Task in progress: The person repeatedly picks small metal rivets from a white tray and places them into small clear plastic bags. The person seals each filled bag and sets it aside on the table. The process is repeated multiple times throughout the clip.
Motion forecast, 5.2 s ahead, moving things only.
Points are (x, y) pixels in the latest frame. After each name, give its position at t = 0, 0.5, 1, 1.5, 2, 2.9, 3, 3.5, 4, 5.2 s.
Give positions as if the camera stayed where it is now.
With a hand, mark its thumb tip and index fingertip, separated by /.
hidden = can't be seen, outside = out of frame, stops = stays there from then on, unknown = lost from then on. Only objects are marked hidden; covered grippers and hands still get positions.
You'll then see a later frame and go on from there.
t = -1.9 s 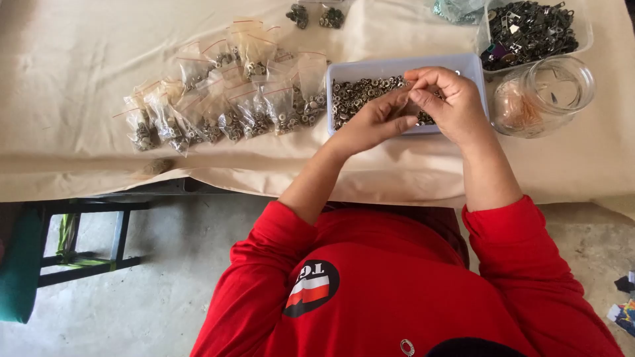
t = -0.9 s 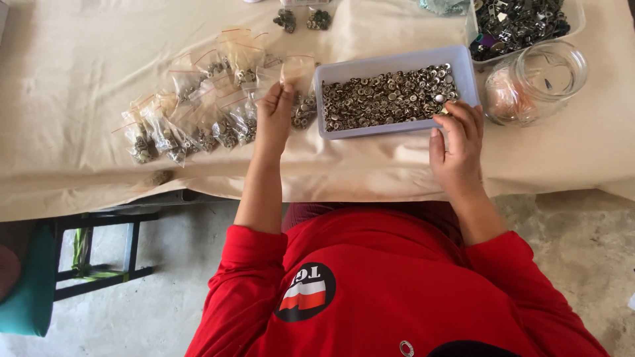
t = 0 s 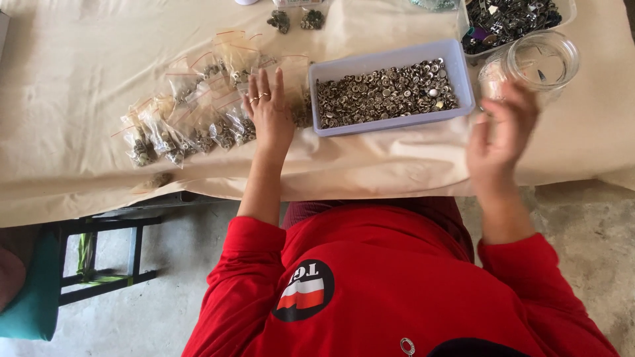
small clear zip bag: hidden hidden hidden (545, 61) (436, 108) (395, 123) (388, 128) (388, 151) (382, 179) (358, 70)
left hand: (274, 114)/(276, 68) (287, 110)/(267, 68) (298, 105)/(276, 64) (324, 106)/(307, 62) (418, 153)/(412, 94) (397, 130)/(396, 123) (396, 133)/(396, 127) (388, 149)/(400, 150) (383, 198)/(403, 171) (367, 82)/(358, 59)
right hand: (487, 110)/(486, 103) (569, 52)/(562, 57) (516, 83)/(504, 78) (570, 47)/(559, 44) (467, 87)/(462, 98) (406, 127)/(402, 112) (397, 134)/(392, 117) (394, 157)/(385, 161) (386, 190)/(409, 196) (416, 68)/(429, 89)

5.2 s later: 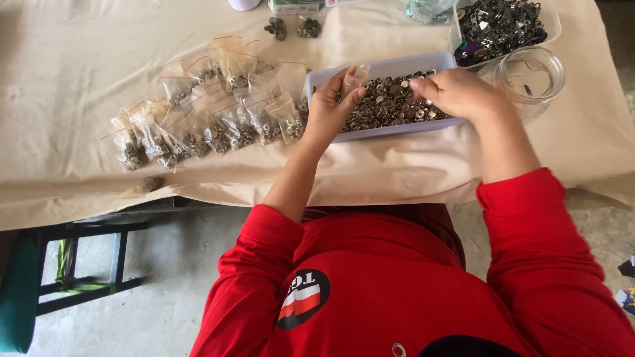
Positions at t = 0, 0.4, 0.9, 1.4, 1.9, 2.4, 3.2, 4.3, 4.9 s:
small clear zip bag: (354, 80) (356, 83) (362, 85) (363, 90) (366, 93) (368, 93) (363, 78) stops
left hand: (363, 92)/(354, 69) (364, 93)/(355, 70) (370, 97)/(362, 73) (370, 98)/(361, 75) (372, 107)/(365, 81) (374, 106)/(366, 81) (369, 88)/(360, 66) stops
right hand: (411, 80)/(423, 100) (403, 79)/(404, 93) (383, 119)/(380, 103) (391, 74)/(391, 72) (383, 76)/(380, 69) (389, 70)/(384, 63) (381, 117)/(384, 95) (381, 68)/(376, 62) (380, 68)/(373, 60)

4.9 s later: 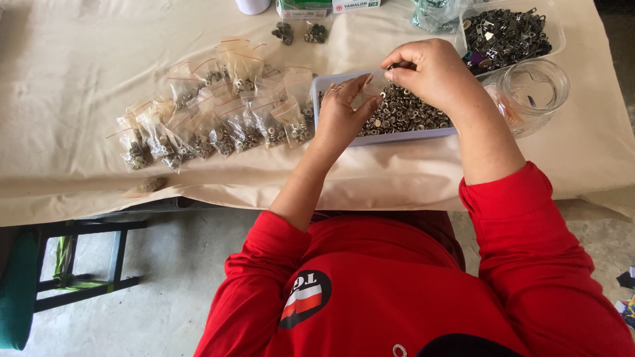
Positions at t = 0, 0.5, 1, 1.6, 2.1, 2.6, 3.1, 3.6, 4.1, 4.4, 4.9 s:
right hand: (389, 75)/(382, 68) (385, 71)/(381, 66) (386, 70)/(380, 63) (389, 122)/(392, 111) (406, 90)/(407, 84) (399, 74)/(401, 70) (395, 83)/(391, 81) (392, 88)/(383, 75) (397, 80)/(383, 75) (392, 81)/(382, 77) (382, 122)/(378, 105)

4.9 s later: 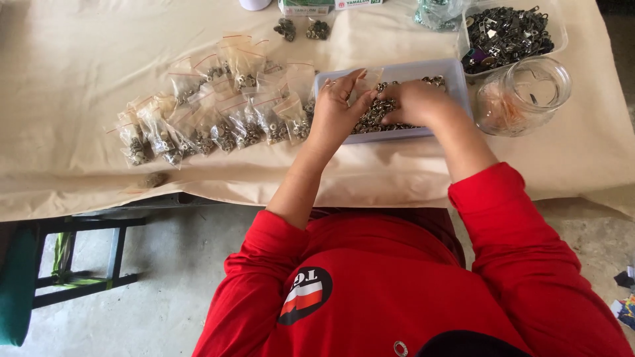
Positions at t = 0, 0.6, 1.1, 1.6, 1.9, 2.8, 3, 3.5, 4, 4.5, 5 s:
small clear zip bag: (368, 81) (369, 85) (375, 88) (375, 90) stops
pinch of small metal rivets: hidden (404, 83) (407, 65) (402, 72) (403, 67) (403, 70) (405, 66) hidden hidden hidden hidden
left hand: (372, 93)/(364, 71) (376, 97)/(367, 75) (380, 100)/(373, 78) (382, 102)/(375, 79) (383, 102)/(376, 78) (385, 102)/(379, 79) (385, 101)/(378, 79) (384, 102)/(377, 79) (387, 102)/(378, 79) stops
right hand: (384, 118)/(380, 101) (401, 90)/(398, 87) (401, 72)/(398, 68) (394, 79)/(387, 72) (392, 74)/(389, 69) (391, 76)/(386, 70) (395, 73)/(389, 65) (393, 77)/(386, 69) (395, 70)/(386, 66) (388, 71)/(385, 66) (389, 73)/(382, 69)

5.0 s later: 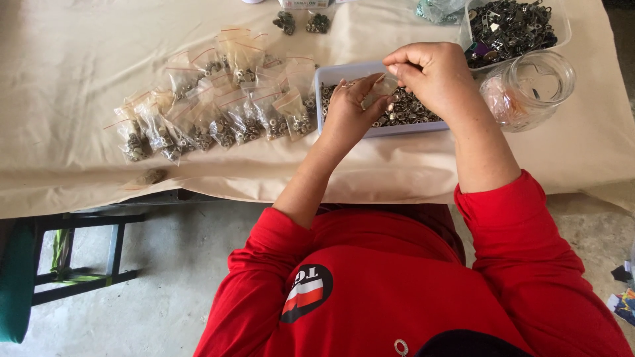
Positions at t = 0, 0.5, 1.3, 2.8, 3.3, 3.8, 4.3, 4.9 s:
small clear zip bag: (381, 88) (381, 88) (364, 77) (381, 84) (366, 79) (380, 88) (383, 88) (360, 75)
left hand: (392, 99)/(382, 75) (393, 99)/(382, 76) (369, 86)/(361, 64) (386, 95)/(380, 72) (372, 90)/(362, 69) (387, 98)/(381, 75) (389, 100)/(384, 76) (364, 87)/(356, 62)
right hand: (392, 68)/(385, 64) (392, 73)/(387, 66) (384, 103)/(379, 103) (398, 67)/(392, 58) (387, 110)/(382, 107) (408, 69)/(406, 64) (400, 74)/(403, 62) (385, 85)/(378, 77)

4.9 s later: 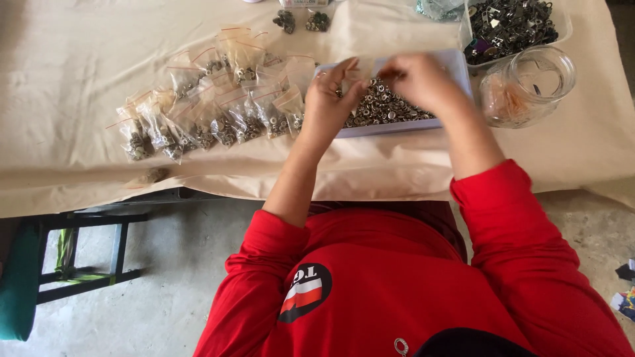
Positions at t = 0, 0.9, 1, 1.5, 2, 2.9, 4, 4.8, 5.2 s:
small clear zip bag: (358, 73) (365, 77) (368, 82) (381, 90) (382, 88) (383, 89) (378, 87) stops
pinch of small metal rivets: hidden hidden hidden (417, 70) (411, 58) (407, 58) hidden hidden hidden
left hand: (363, 85)/(355, 60) (369, 88)/(360, 66) (376, 92)/(368, 72) (387, 100)/(382, 78) (386, 99)/(382, 77) (389, 100)/(385, 77) (384, 99)/(380, 75) (382, 97)/(375, 74) (383, 99)/(374, 77)
right hand: (383, 83)/(377, 76) (393, 92)/(390, 93) (396, 80)/(396, 79) (411, 61)/(410, 58) (391, 68)/(394, 65) (389, 66)/(390, 66) (390, 70)/(389, 67) (413, 71)/(404, 57) (406, 71)/(398, 66)

